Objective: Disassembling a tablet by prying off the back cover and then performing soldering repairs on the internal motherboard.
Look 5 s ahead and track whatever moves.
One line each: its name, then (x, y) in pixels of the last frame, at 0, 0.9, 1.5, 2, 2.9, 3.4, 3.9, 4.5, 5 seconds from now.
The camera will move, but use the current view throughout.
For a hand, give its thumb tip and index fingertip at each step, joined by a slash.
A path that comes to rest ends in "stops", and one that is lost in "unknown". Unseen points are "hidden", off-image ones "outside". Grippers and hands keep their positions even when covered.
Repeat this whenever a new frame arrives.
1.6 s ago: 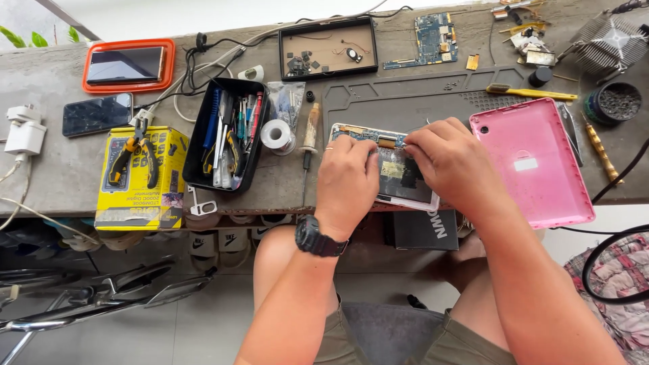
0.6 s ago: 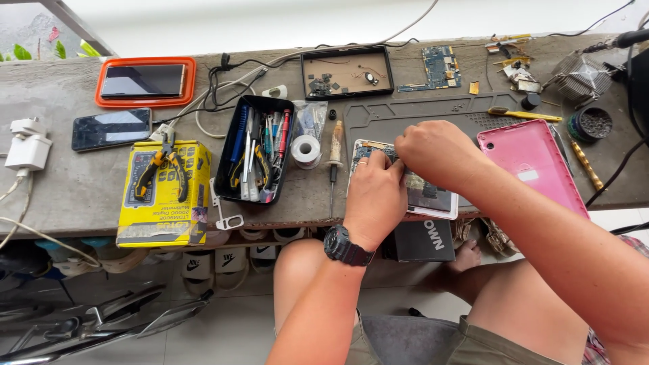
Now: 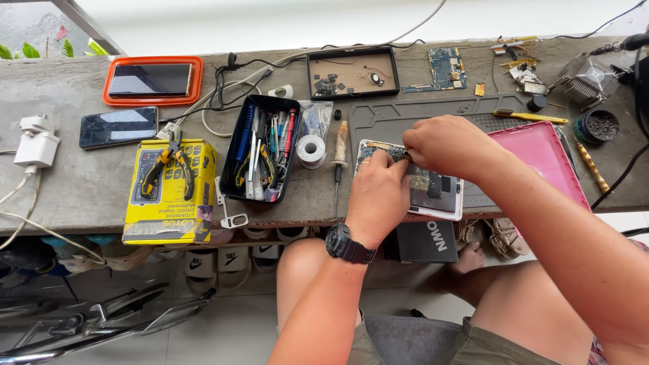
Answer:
right hand: (412, 148)/(417, 150) (442, 160)/(421, 153) (442, 162)/(419, 155) (434, 168)/(420, 155) (476, 163)/(464, 153) (463, 166)/(460, 160) (440, 158)/(441, 160) (435, 155)/(437, 164) (433, 160)/(435, 162)

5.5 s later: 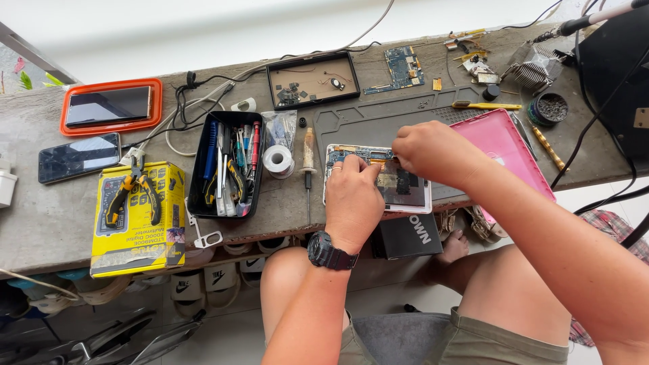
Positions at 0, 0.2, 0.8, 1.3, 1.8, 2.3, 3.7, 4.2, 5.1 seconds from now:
blue fabric bag: hidden hidden hidden hidden hidden hidden outside outside (152, 329)
left hand: (370, 178)/(381, 171) (369, 177)/(381, 170) (372, 177)/(388, 160) (377, 177)/(392, 163) (378, 176)/(394, 165) (378, 177)/(392, 164) (350, 245)/(337, 262) outside (197, 341)/(178, 338)
right hand: (402, 154)/(406, 153) (404, 153)/(406, 154) (407, 168)/(403, 165) (404, 168)/(399, 159) (405, 168)/(399, 163) (405, 168)/(401, 159) (408, 184)/(411, 181) (312, 284)/(307, 281) (311, 274)/(297, 244)

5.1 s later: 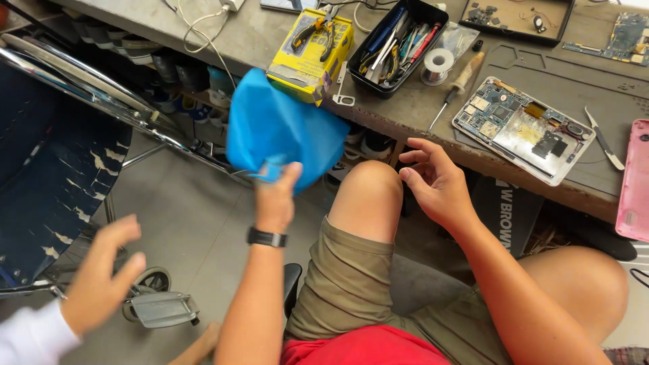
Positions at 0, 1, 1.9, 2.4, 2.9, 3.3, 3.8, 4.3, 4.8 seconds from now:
blue fabric bag: (284, 132) (547, 229) (572, 282) (540, 279) (503, 271) (491, 256) (504, 251) (452, 262) (462, 266)
left hand: (298, 167)/(288, 157) (510, 329)/(482, 314) (475, 290)/(485, 282) (457, 250)/(454, 224) (421, 244)/(430, 220) (409, 232)/(411, 220) (414, 240)/(422, 222) (417, 244)/(427, 230) (422, 248)/(432, 233)
right hand: (406, 172)/(411, 141) (580, 273)/(581, 252) (581, 335)/outside (574, 316)/(596, 303) (541, 285)/(597, 272) (578, 281)/(584, 270) (573, 276)/(591, 270) (428, 246)/(428, 238) (458, 263)/(462, 250)

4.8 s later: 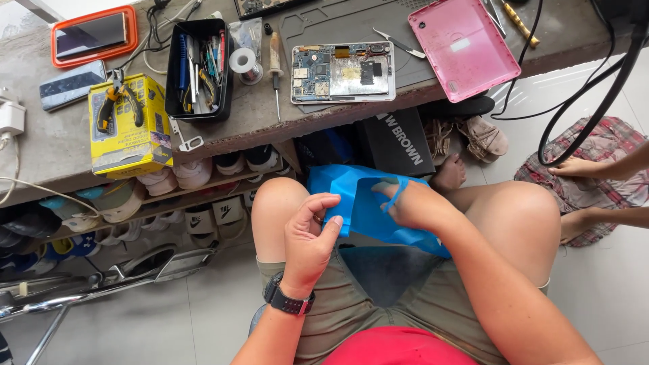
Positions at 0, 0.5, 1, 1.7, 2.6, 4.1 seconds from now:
blue fabric bag: (373, 208) (383, 197) (293, 211) (263, 191) (195, 203) outside
left hand: (338, 217)/(337, 200) (325, 211)/(320, 196) (189, 209)/(173, 210) (315, 247)/(280, 229) (143, 254)/(132, 253) outside
right hand: (381, 203)/(378, 191) (425, 154)/(411, 141) (371, 206)/(355, 177) (338, 201)/(324, 196) (341, 199)/(327, 182) (334, 192)/(325, 188)

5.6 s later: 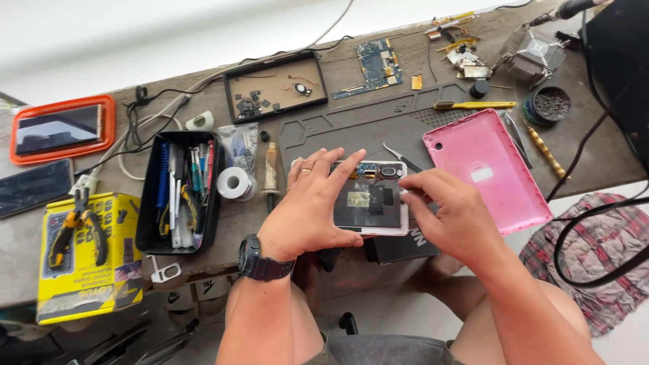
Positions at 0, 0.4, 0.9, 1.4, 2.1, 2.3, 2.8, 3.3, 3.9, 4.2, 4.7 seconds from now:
left hand: (361, 247)/(359, 156) (359, 247)/(367, 158) (370, 254)/(362, 156) (321, 161)/(322, 142) (331, 157)/(322, 186) (334, 147)/(328, 134) (321, 135)/(320, 115) (328, 140)/(330, 132) (286, 134)/(292, 128) (285, 133)/(291, 126) (305, 144)/(302, 132)
right hand: (408, 194)/(400, 183) (403, 184)/(399, 176) (399, 164)/(398, 157) (431, 153)/(423, 148) (392, 159)/(391, 159) (326, 174)/(328, 175) (205, 174)/(198, 180) (338, 188)/(338, 180) (356, 223)/(349, 224) (353, 194)/(347, 192) (383, 187)/(373, 184)

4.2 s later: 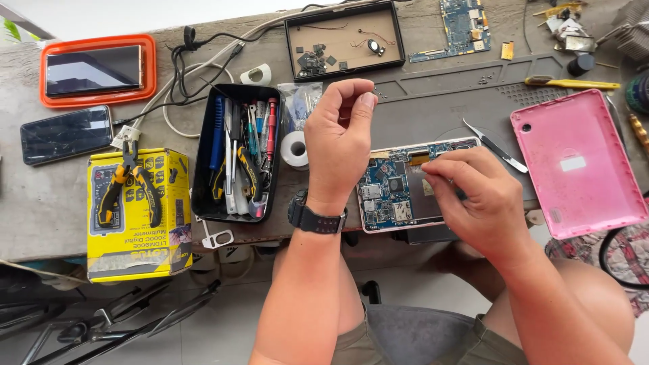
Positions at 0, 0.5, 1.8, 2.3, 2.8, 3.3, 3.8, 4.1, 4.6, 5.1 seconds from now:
opened white tablet with exposed motherboard: (421, 186) (421, 186) (434, 178) (445, 183) (461, 200) (522, 269) stops
pink tablet back cover: (578, 164) (578, 164) (578, 164) (563, 162) (573, 160) (590, 142) (439, 135) (447, 138) (448, 136) (470, 155)
left hand: (364, 93)/(373, 85) (391, 107)/(389, 92) (447, 204)/(422, 112) (451, 185)/(402, 115) (451, 192)/(407, 119) (472, 175)/(449, 109) (417, 133)/(430, 120) (431, 133)/(441, 116) (428, 131)/(439, 118) (478, 155)/(468, 159)
right hand: (430, 169)/(425, 167) (462, 165)/(452, 160) (492, 172)/(490, 160) (611, 210)/(636, 194) outside outside (589, 142)/(589, 138) (563, 116)/(559, 118) (581, 109)/(593, 112) (546, 187)/(529, 183)

